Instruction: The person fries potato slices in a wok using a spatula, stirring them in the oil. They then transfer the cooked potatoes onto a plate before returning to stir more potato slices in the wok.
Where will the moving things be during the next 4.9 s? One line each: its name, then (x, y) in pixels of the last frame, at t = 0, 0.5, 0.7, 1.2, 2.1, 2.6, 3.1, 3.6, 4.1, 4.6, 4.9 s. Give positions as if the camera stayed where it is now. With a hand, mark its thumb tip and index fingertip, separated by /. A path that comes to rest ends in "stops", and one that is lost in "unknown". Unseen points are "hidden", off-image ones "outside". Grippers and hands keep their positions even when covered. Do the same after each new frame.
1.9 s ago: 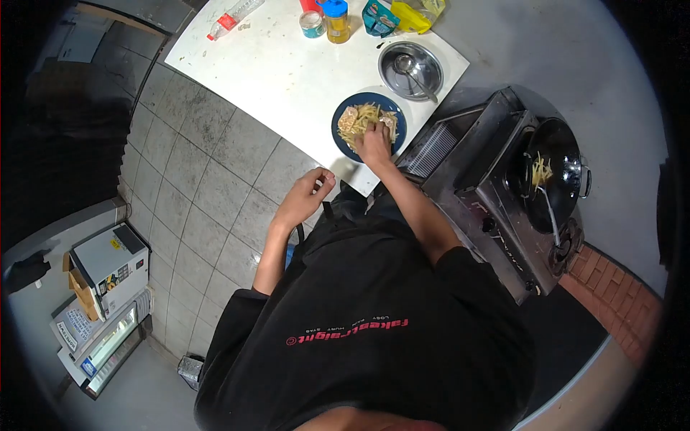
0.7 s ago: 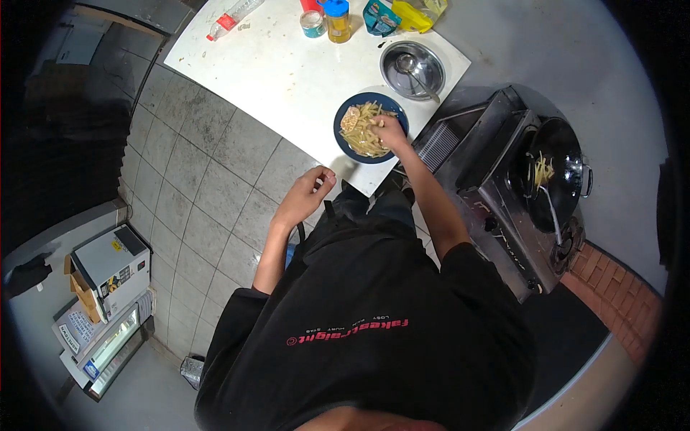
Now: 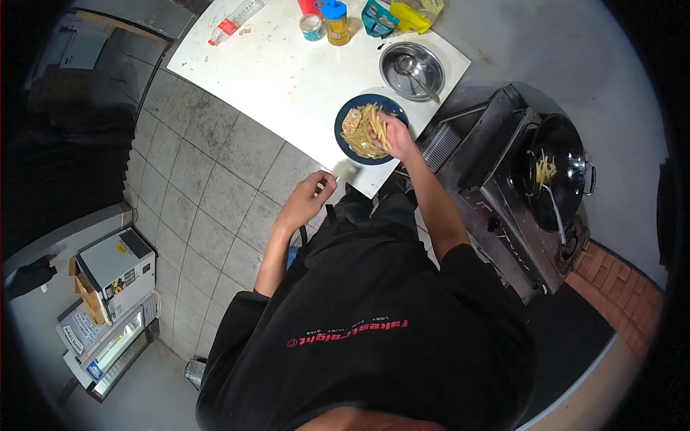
handful of potato strips: (379, 130) (382, 129) (379, 133) (375, 135) (367, 138) (373, 136) (378, 133) (384, 131) (396, 133) (377, 133) hidden
right hand: (382, 115)/(370, 116) (378, 111)/(375, 116) (373, 117)/(377, 124) (379, 107)/(377, 122) (358, 135)/(365, 140) (356, 149)/(362, 148) (358, 141)/(366, 139) (377, 122)/(378, 127) (388, 117)/(379, 118) (374, 114)/(378, 129) (359, 118)/(363, 132)

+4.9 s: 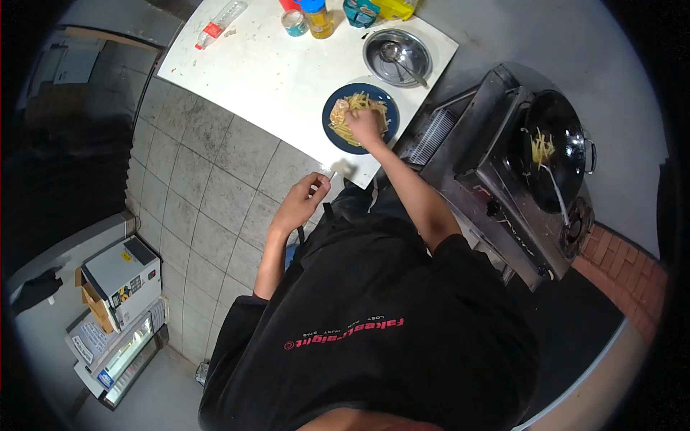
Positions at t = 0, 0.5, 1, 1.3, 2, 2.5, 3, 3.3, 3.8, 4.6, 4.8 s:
left hand: (330, 184)/(327, 183) (336, 180)/(334, 179) (338, 177)/(336, 175) (338, 174)/(335, 172) (336, 171)/(334, 169) (341, 167)/(338, 165) (342, 168)/(339, 165) (341, 172)/(340, 169) (338, 177)/(336, 176) (342, 186)/(342, 184) (346, 183)/(345, 181)
right hand: (344, 108)/(350, 121) (341, 98)/(349, 111) (338, 103)/(346, 113) (336, 107)/(344, 115) (350, 101)/(359, 109) (353, 98)/(359, 107) (376, 80)/(379, 102) (396, 80)/(401, 97) (361, 116)/(371, 123) (384, 91)/(378, 99) (381, 89)/(371, 95)

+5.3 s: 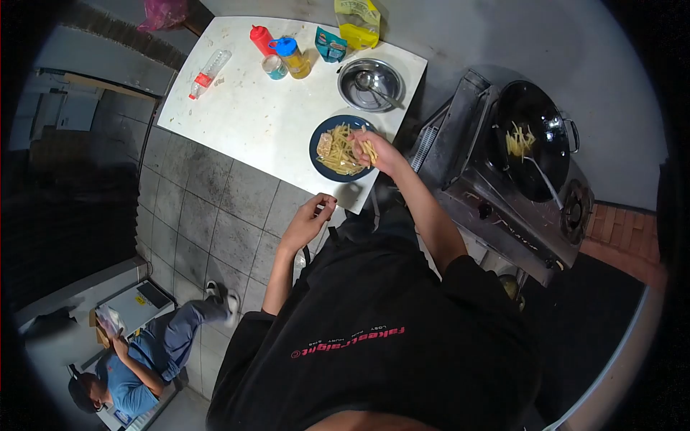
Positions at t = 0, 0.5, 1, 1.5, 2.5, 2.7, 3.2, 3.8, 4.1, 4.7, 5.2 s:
metal slotted spatula: (539, 169) (539, 169) (539, 169) (539, 169) (539, 169) (539, 169) (539, 169) (539, 169) (539, 169) (540, 171) (542, 145)
handful of potato strips: (369, 151) (379, 146) (400, 148) hidden hidden hidden (547, 156) stops
left hand: (335, 204)/(336, 204) (345, 197)/(345, 196) (361, 185)/(361, 185) (345, 191)/(346, 192) (452, 189)/(449, 189) (459, 200)/(456, 198) (473, 213)/(469, 210) (480, 211)/(475, 209) (489, 209)/(483, 208) (499, 216)/(494, 216) (494, 215)/(490, 214)
right hand: (359, 137)/(349, 139) (373, 134)/(364, 126) (402, 125)/(394, 136) (359, 147)/(368, 152) (528, 177)/(526, 177) (539, 167)/(539, 166) (558, 155)/(554, 147) (620, 198)/(614, 188) (592, 239)/(603, 234) (563, 201)/(565, 194) (564, 152)/(560, 153)

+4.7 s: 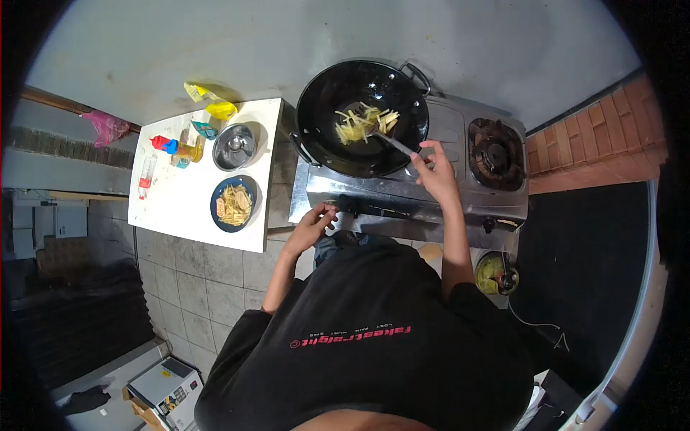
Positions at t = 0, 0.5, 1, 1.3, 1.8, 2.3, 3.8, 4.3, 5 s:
metal slotted spatula: (388, 140) (372, 114) (367, 111) (403, 104) (383, 98) (388, 108) (392, 145) stops
right hand: (413, 155)/(422, 146) (373, 107)/(376, 110) (359, 104)/(364, 100) (384, 87)/(397, 88) (377, 87)/(391, 92) (382, 97)/(389, 97) (424, 151)/(427, 147) (523, 245)/(522, 234) (412, 278)/(409, 279)

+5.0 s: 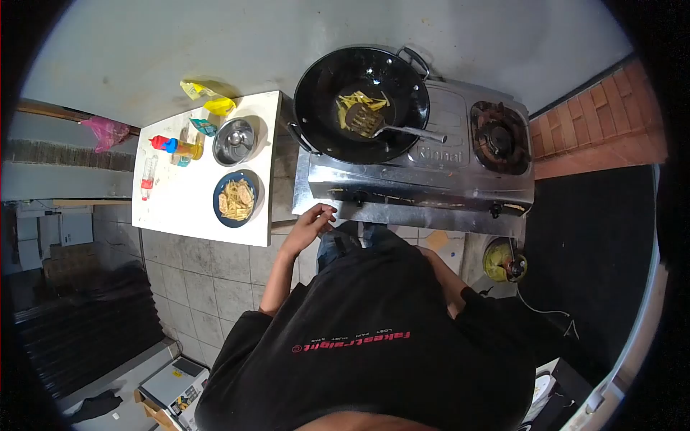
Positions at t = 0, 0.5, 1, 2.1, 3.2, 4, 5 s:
metal slotted spatula: (392, 128) (392, 128) (392, 128) (392, 128) (367, 111) (403, 91) (385, 118)
left hand: (330, 213)/(336, 214) (305, 192)/(309, 183) (253, 176)/(259, 171) (306, 154)/(298, 148) (302, 145)/(293, 143) (310, 152)/(284, 125) (276, 127)/(280, 127)
right hand: (419, 266)/(416, 268) (439, 188)/(429, 186) (424, 169)/(427, 156) (432, 136)/(431, 134) (369, 111)/(369, 114) (398, 100)/(400, 95) (386, 118)/(390, 118)

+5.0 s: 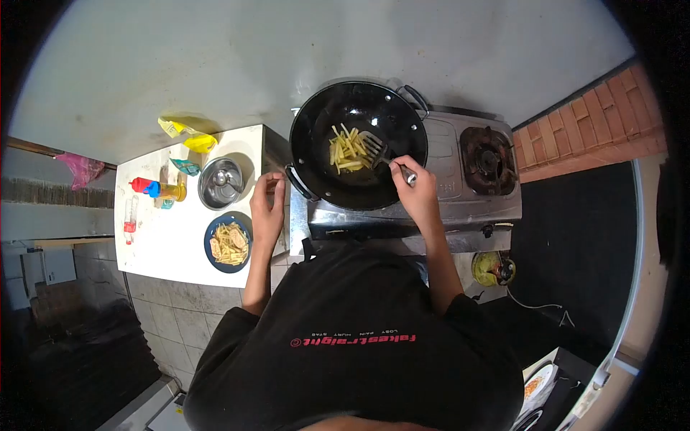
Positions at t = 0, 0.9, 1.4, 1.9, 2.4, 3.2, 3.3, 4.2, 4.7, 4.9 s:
metal slotted spatula: (386, 161) (407, 147) (377, 154) (362, 175) (405, 149) (353, 142) (350, 141) (413, 137) (381, 151) (377, 150)
left hand: (279, 181)/(282, 179) (288, 167)/(285, 174) stops
right hand: (394, 167)/(397, 166) (414, 165)/(415, 162) (388, 162)/(389, 158) (370, 200)/(368, 193) (408, 171)/(408, 166) (377, 182)/(360, 169) (378, 184)/(358, 171) (416, 125)/(425, 130) (396, 140)/(395, 145) (386, 152)/(385, 149)

